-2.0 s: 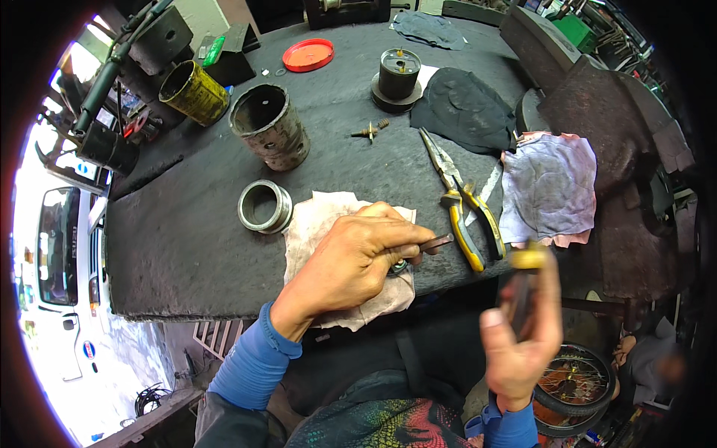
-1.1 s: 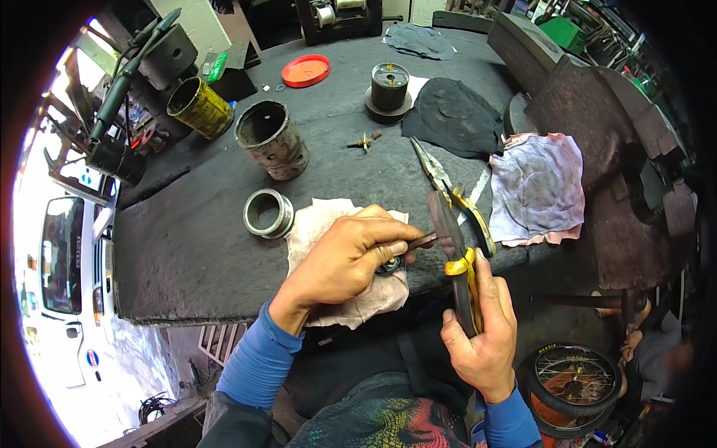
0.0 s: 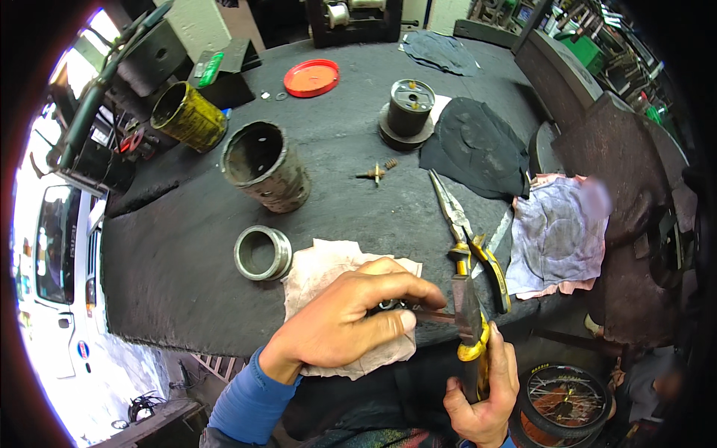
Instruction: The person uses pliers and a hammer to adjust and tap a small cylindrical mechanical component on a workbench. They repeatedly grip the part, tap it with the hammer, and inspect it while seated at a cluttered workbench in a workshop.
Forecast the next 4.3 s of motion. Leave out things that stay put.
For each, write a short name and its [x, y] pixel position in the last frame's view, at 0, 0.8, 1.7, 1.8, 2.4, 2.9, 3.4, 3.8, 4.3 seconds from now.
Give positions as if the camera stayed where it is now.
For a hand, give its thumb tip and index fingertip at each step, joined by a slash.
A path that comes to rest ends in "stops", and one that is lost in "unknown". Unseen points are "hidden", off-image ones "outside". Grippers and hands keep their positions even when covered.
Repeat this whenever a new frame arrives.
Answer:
yellow-handled combination pliers: [473, 349] [525, 229] [523, 239] stops
thin metal punch: [432, 315] hidden [507, 320] [515, 321] hidden hidden hidden hidden hidden
black solenoid cap with terminals: [388, 306] [357, 278] [361, 275] [363, 275] [360, 268] [374, 284] [373, 294] [362, 288] [356, 290]
left hand: [414, 317]/[437, 296] [366, 272]/[375, 255] [374, 286]/[394, 252] [375, 285]/[394, 252] [369, 286]/[367, 248] [395, 289]/[379, 265] [399, 298]/[384, 272] [382, 292]/[362, 263] [382, 291]/[367, 265]
right hand: [453, 380]/[489, 322] [473, 267]/[496, 235] [525, 317]/[515, 303] [536, 317]/[527, 303] [410, 354]/[415, 322] [414, 359]/[417, 336] [446, 367]/[442, 355] outside/[537, 423] [381, 400]/[377, 382]

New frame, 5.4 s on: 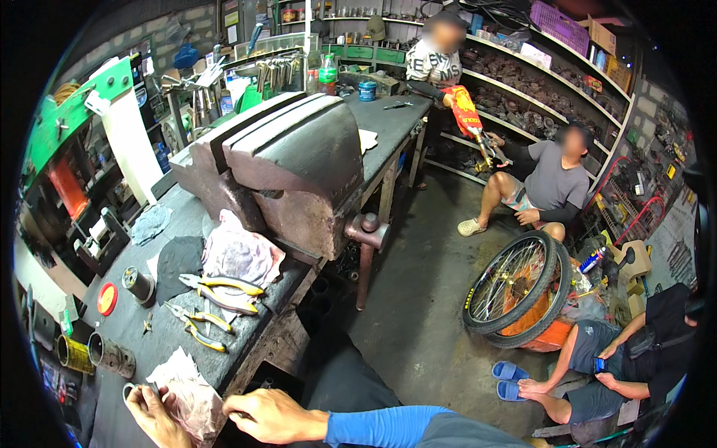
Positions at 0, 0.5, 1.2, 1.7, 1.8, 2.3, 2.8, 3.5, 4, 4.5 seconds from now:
thin metal punch: hidden hidden hidden [237, 362] [256, 365] [265, 366] [226, 353] [215, 344] [207, 347] [205, 348]
black solenoid cap with terminals: [147, 396] hidden hidden [196, 378] [207, 374] [217, 368] [216, 376] [215, 368] stops
left hand: [146, 384]/[146, 381] [151, 385]/[154, 383] [194, 352]/[185, 355] [217, 370]/[184, 370] [229, 368]/[195, 368] [243, 372]/[207, 361] [242, 382]/[199, 362] [241, 378]/[200, 350] [230, 366]/[198, 330] [226, 357]/[201, 332]
right hand: [236, 415]/[229, 406] [201, 366]/[207, 361] [231, 358]/[226, 332] [247, 366]/[241, 361] [255, 372]/[249, 367] [261, 372]/[256, 361] [229, 357]/[224, 343] [219, 346]/[215, 335] [213, 349]/[208, 338] [213, 348]/[206, 338]

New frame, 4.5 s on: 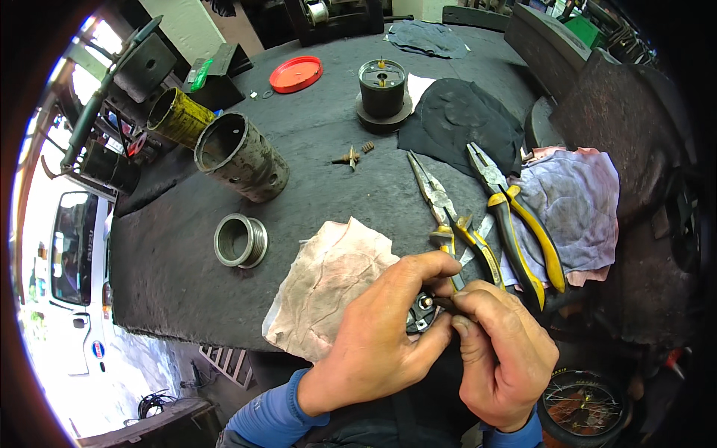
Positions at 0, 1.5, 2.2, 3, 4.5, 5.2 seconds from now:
yellow-handled combination pliers: [509, 211] [507, 208] [545, 267] [550, 336] [571, 322] [541, 322]
thin metal punch: [446, 302] [457, 297] [454, 292] [451, 292] [447, 281] [443, 292]
black cloth with pale underside: [460, 124] [460, 124] [500, 239] [476, 141] stops
left hand: [443, 314]/[447, 262] [445, 306]/[442, 292] [440, 297]/[440, 290] [443, 296]/[438, 293] [437, 288]/[432, 284] [430, 293]/[430, 288]
right hand: [459, 314]/[465, 295] [526, 274]/[542, 250] [516, 332]/[558, 262] [511, 377]/[552, 347] [495, 361]/[564, 285] [486, 362]/[564, 283]

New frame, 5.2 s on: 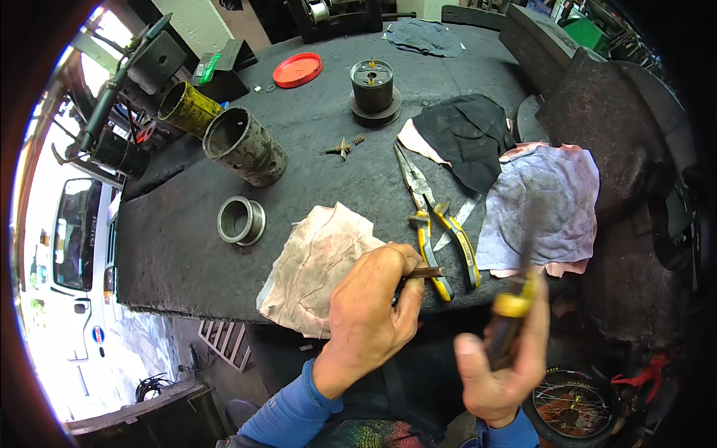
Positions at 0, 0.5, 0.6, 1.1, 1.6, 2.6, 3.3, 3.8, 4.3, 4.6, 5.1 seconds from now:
yellow-handled combination pliers: [512, 306] [529, 336] [462, 304] [585, 330] [455, 304] [506, 303] [497, 282] [468, 291] [442, 285] [434, 276] [531, 299]
thin metal punch: [421, 273] [423, 276] [417, 274] [421, 272] [415, 271] [421, 273] [435, 283] [420, 286] [407, 281] [416, 281] [429, 282]
left hand: [410, 275]/[408, 269] [413, 279]/[410, 269] [411, 277]/[408, 266] [407, 274]/[404, 267] [407, 273]/[401, 264] [413, 277]/[404, 268] [413, 304]/[410, 237] [404, 300]/[406, 234] [406, 298]/[409, 250] [413, 303]/[419, 267] [414, 278]/[421, 265]
right hand: [459, 341]/[539, 272] [473, 350]/[538, 288] [447, 343]/[494, 282] [491, 359]/[570, 292] [436, 342]/[495, 276] [458, 344]/[497, 280] [447, 304]/[478, 240] [421, 319]/[459, 247] [414, 306]/[445, 238] [412, 294]/[442, 234] [451, 348]/[522, 259]

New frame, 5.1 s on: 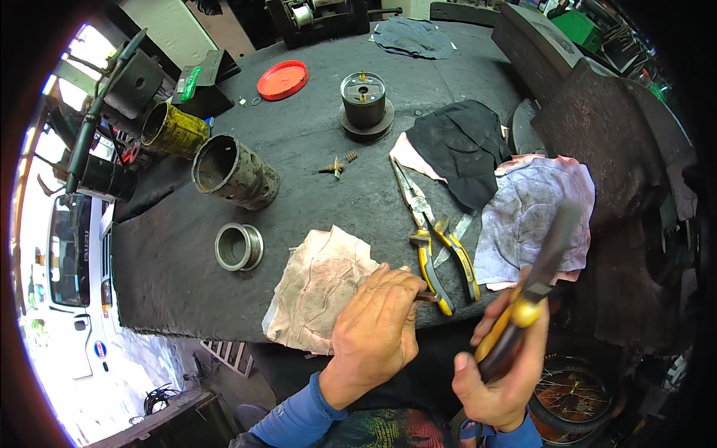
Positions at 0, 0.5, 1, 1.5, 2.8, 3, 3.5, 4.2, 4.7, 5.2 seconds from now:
yellow-handled combination pliers: [523, 311] [466, 322] [501, 306] [480, 305] [527, 283] [448, 305] [492, 200] [491, 206] stops
thin metal punch: [426, 297] [423, 288] [415, 284] [409, 281] [403, 274] [395, 271] [317, 262] [320, 275] stops
black solenoid cap with terminals: hidden hidden hidden hidden hidden hidden [371, 305] [382, 307] [367, 355] [362, 384]
left hand: [412, 294]/[418, 282] [408, 291]/[413, 277] [402, 288]/[408, 275] [402, 281]/[404, 273] [392, 286]/[393, 272] [384, 281]/[384, 268] [326, 271]/[318, 254] [319, 306]/[306, 284] [330, 349]/[373, 319] [320, 368]/[374, 343]
right hand: [450, 358]/[515, 274] [464, 358]/[521, 288] [478, 352]/[529, 280] [450, 350]/[502, 280] [467, 345]/[496, 277] [445, 354]/[470, 279] [491, 233]/[513, 193] [392, 330]/[393, 285] [372, 373]/[381, 333] [355, 398]/[378, 367]

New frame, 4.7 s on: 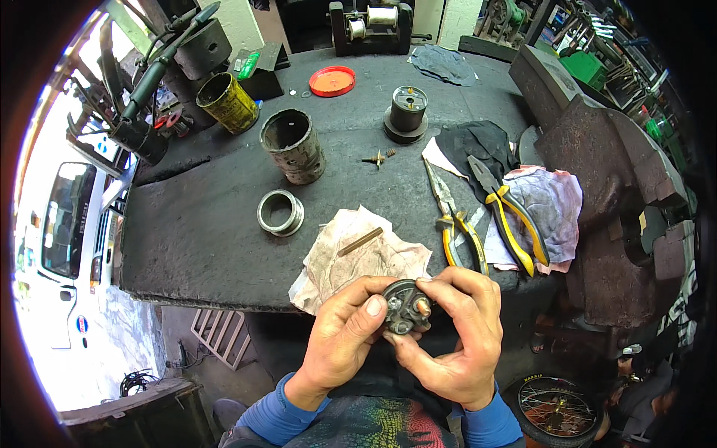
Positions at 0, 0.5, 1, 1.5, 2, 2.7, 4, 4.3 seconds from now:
thin metal punch: [360, 241] [360, 241] [360, 241] [360, 241] [355, 240] [450, 267] [398, 282] [397, 281]
black solenoid cap with terminals: [406, 308] [402, 332] [398, 347] [380, 312] [356, 296] [375, 277] [385, 283] [384, 282]
left hand: [374, 300]/[406, 284] [366, 314]/[408, 302] [362, 327]/[405, 313] [398, 329]/[385, 282] [380, 317]/[360, 273] [380, 298]/[376, 257] [394, 288]/[406, 235] [396, 290]/[406, 239]
right hand: [401, 334]/[422, 284] [386, 355]/[422, 309] [376, 368]/[416, 325] [371, 326]/[401, 294] [382, 236]/[375, 230] [447, 274]/[457, 259] [411, 301]/[413, 283] [411, 302]/[411, 282]

